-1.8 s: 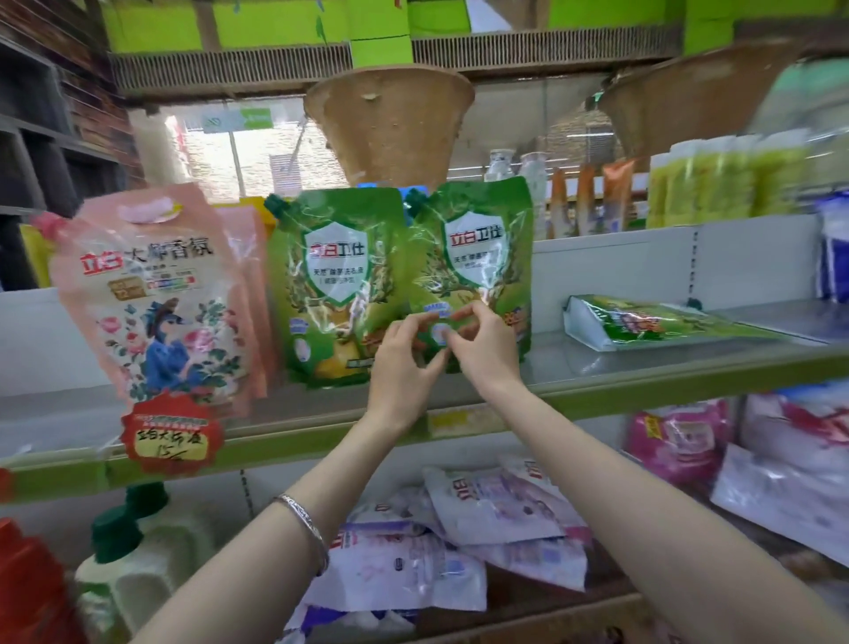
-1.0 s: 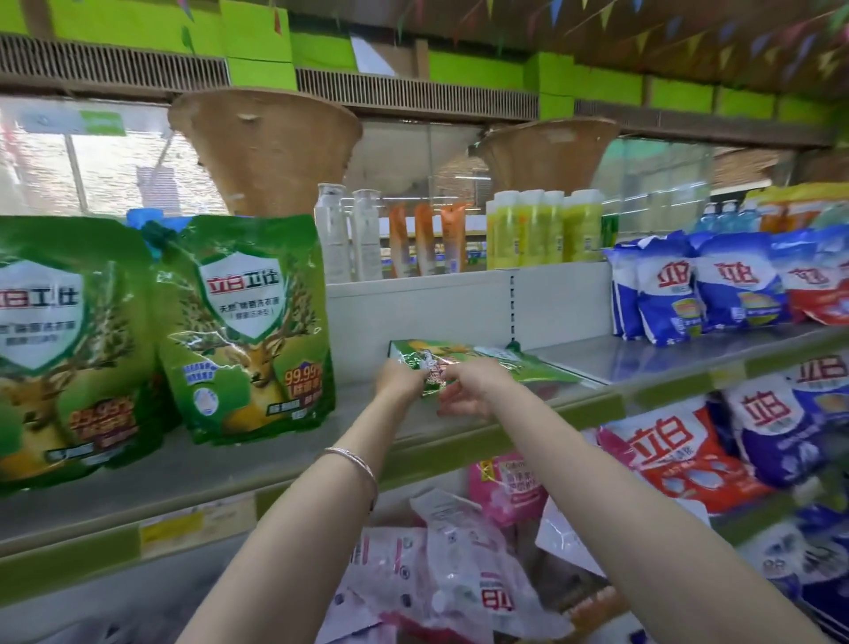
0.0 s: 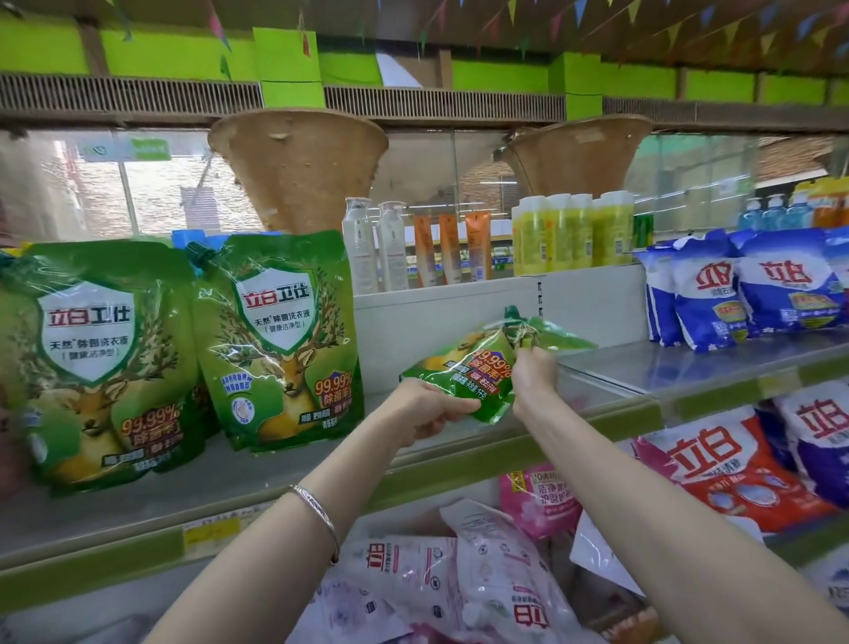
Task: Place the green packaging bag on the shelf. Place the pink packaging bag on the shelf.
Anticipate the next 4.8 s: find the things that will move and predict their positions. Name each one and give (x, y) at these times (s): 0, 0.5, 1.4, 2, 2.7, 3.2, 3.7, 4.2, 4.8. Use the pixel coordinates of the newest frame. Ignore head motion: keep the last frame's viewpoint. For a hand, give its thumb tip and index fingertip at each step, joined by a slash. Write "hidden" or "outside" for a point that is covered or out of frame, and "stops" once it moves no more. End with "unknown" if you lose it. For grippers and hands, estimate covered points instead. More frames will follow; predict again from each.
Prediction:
green detergent pouch with deer print: (484, 361) (445, 321) (416, 305) (203, 332) (125, 367) (120, 356) (110, 353) (116, 363) (116, 363)
left hand: (482, 404)/(464, 412) (418, 314)/(381, 311) (322, 300)/(329, 290) (25, 351)/(46, 339) outside (59, 391)/outside (42, 426)/(57, 392) (131, 539)/(142, 533) outside
right hand: (521, 357)/(510, 358) (497, 328)/(499, 332) (478, 325)/(467, 340) (255, 350)/(239, 365) (158, 383)/(157, 386) (68, 479)/(168, 396) (101, 434)/(185, 383) (134, 532)/(147, 533) outside/(227, 630)

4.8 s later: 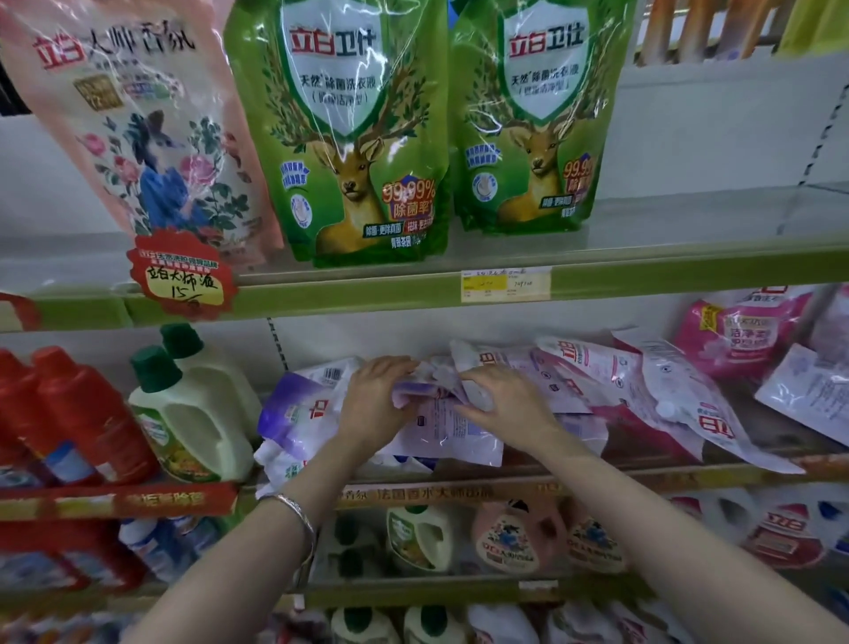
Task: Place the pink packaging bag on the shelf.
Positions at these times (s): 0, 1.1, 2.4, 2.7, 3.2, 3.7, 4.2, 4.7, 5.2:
pink detergent pouch: (809, 394) (809, 394) (809, 394) (809, 394) (809, 394) (809, 394) outside outside outside
left hand: (420, 400)/(415, 371) (725, 380)/(735, 355) outside outside outside outside outside outside (842, 365)/outside
right hand: (454, 402)/(457, 371) (730, 386)/(732, 378) outside outside outside outside outside outside outside

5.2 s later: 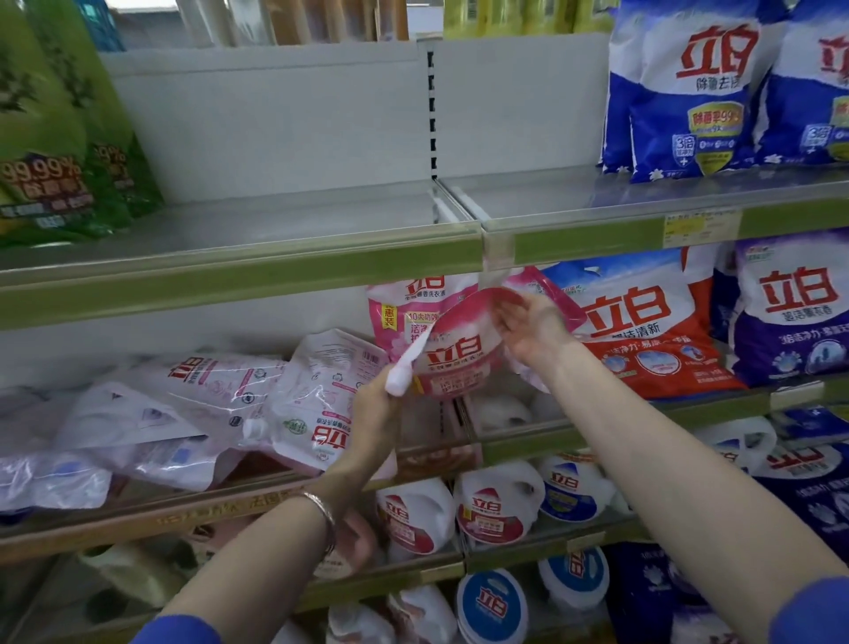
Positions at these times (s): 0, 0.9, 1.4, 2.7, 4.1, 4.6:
pink detergent pouch: (550, 303) (550, 303) (550, 303) (551, 317) (550, 339) (455, 346)
pink detergent pouch: (458, 345) (461, 345) (433, 337) (411, 333) stops
left hand: (405, 367)/(418, 375) (424, 347)/(423, 347) (382, 355)/(386, 351) (533, 325)/(514, 340) (500, 322)/(508, 326) (404, 337)/(409, 334)
right hand: (510, 297)/(498, 291) (503, 363)/(501, 327) (474, 343)/(478, 311) (559, 338)/(552, 344) (588, 312)/(580, 313) (508, 312)/(498, 313)

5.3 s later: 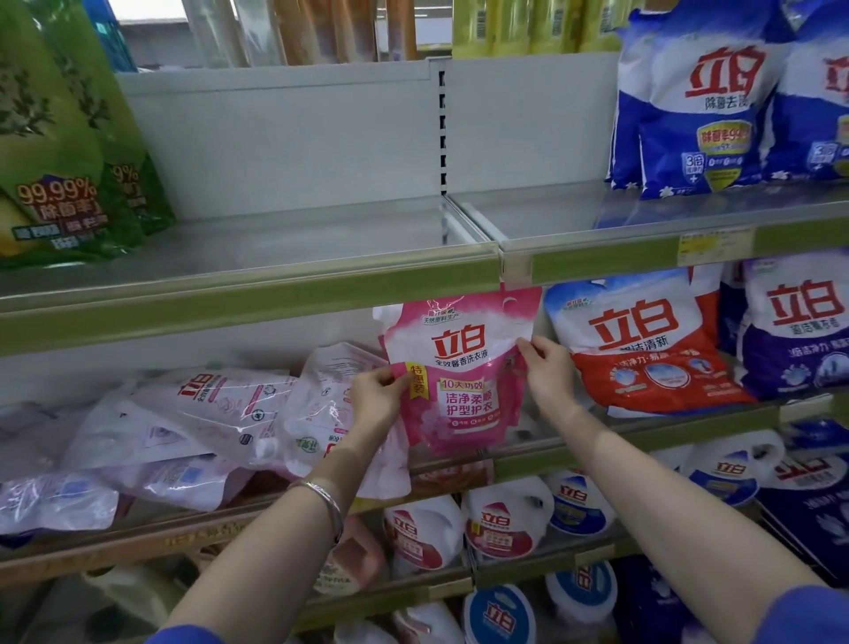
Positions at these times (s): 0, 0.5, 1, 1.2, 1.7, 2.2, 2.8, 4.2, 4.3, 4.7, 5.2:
pink detergent pouch: (329, 414) (329, 414) (346, 421) (344, 418) (343, 380) (309, 358) (310, 357) (318, 329) (313, 327) (311, 323) (308, 329)
left hand: (408, 373)/(408, 371) (382, 402)/(374, 379) (331, 494)/(336, 421) (310, 456)/(323, 433) (315, 368)/(309, 371) (268, 316)/(268, 334) (244, 374)/(240, 340) (267, 336)/(268, 332) (261, 335)/(263, 330) (264, 328)/(262, 323) (262, 332)/(249, 327)
right hand: (522, 337)/(509, 344) (515, 387)/(519, 392) (379, 500)/(383, 446) (368, 503)/(365, 448) (384, 405)/(369, 402) (348, 338)/(341, 348) (330, 369)/(322, 322) (324, 369)/(340, 327) (320, 368)/(336, 325) (315, 364)/(333, 317) (316, 368)/(329, 334)

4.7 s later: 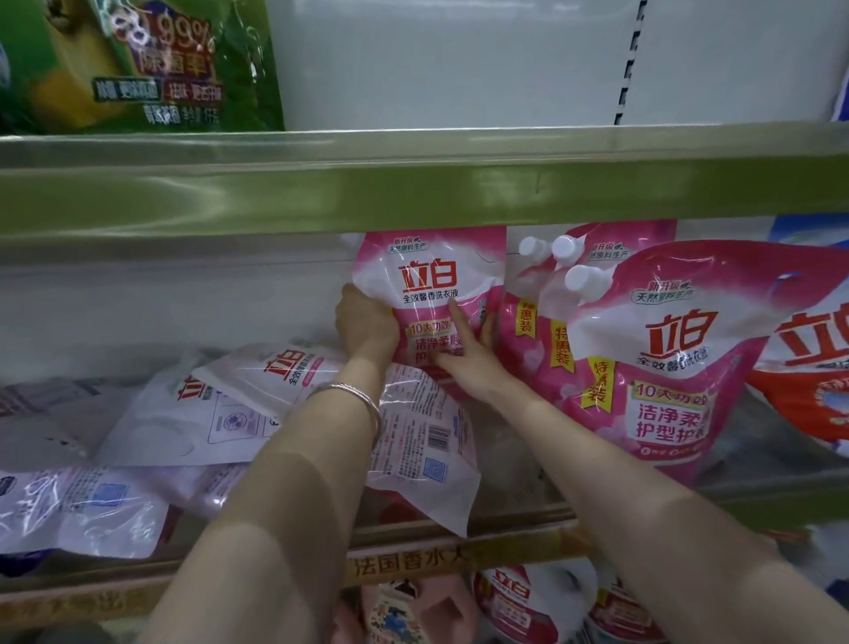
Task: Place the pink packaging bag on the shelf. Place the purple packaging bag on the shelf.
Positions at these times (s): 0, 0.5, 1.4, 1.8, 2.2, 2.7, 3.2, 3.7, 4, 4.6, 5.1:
pink detergent pouch: (430, 297) (433, 301) (431, 318) (431, 318) (431, 318) (431, 318) hidden hidden hidden hidden hidden
pink detergent pouch: (391, 422) (391, 422) (366, 403) (457, 359) (446, 356) (456, 352) (443, 339) stops
purple detergent pouch: (196, 414) (196, 414) (196, 414) (196, 414) (196, 414) (196, 414) (196, 414) (196, 414) (196, 414) (211, 412) (177, 378)
left hand: (366, 302)/(360, 297) (365, 305)/(346, 299) (259, 348)/(257, 330) (409, 277)/(391, 256) (392, 330)/(395, 325) (376, 353)/(393, 349) (363, 354)/(371, 350) (372, 353)/(380, 354) (355, 400)/(352, 381) (171, 431)/(148, 405) (127, 338)/(124, 314)
right hand: (426, 353)/(449, 297) (431, 358)/(444, 317) (388, 477)/(379, 397) (483, 410)/(468, 397) (481, 402)/(502, 396) (513, 373)/(522, 374) (473, 355)/(534, 331) (425, 411)/(479, 335) (398, 440)/(422, 378) (270, 465)/(281, 400) (299, 391)/(279, 360)

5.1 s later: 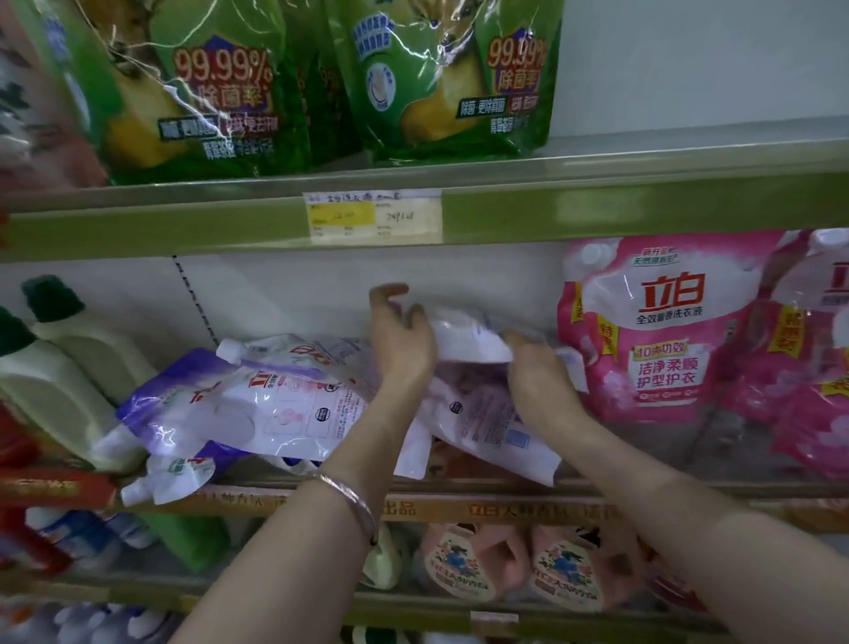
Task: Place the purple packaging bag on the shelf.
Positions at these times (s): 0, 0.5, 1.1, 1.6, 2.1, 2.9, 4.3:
purple detergent pouch: (471, 343) (507, 314) (604, 296) stops
pink detergent pouch: (478, 422) (478, 422) (482, 417) (464, 376) (532, 351) (627, 358) (725, 357)
left hand: (410, 307)/(407, 287) (495, 266)/(479, 236) (481, 341)/(475, 325) (383, 333)/(381, 296) (448, 385)/(452, 352) (576, 367)/(564, 357) (655, 291)/(626, 313)
right hand: (528, 359)/(502, 331) (539, 319)/(547, 318) (471, 414)/(476, 394) (489, 387)/(480, 386) (575, 355)/(560, 362) (696, 358)/(689, 375) (773, 323)/(802, 264)

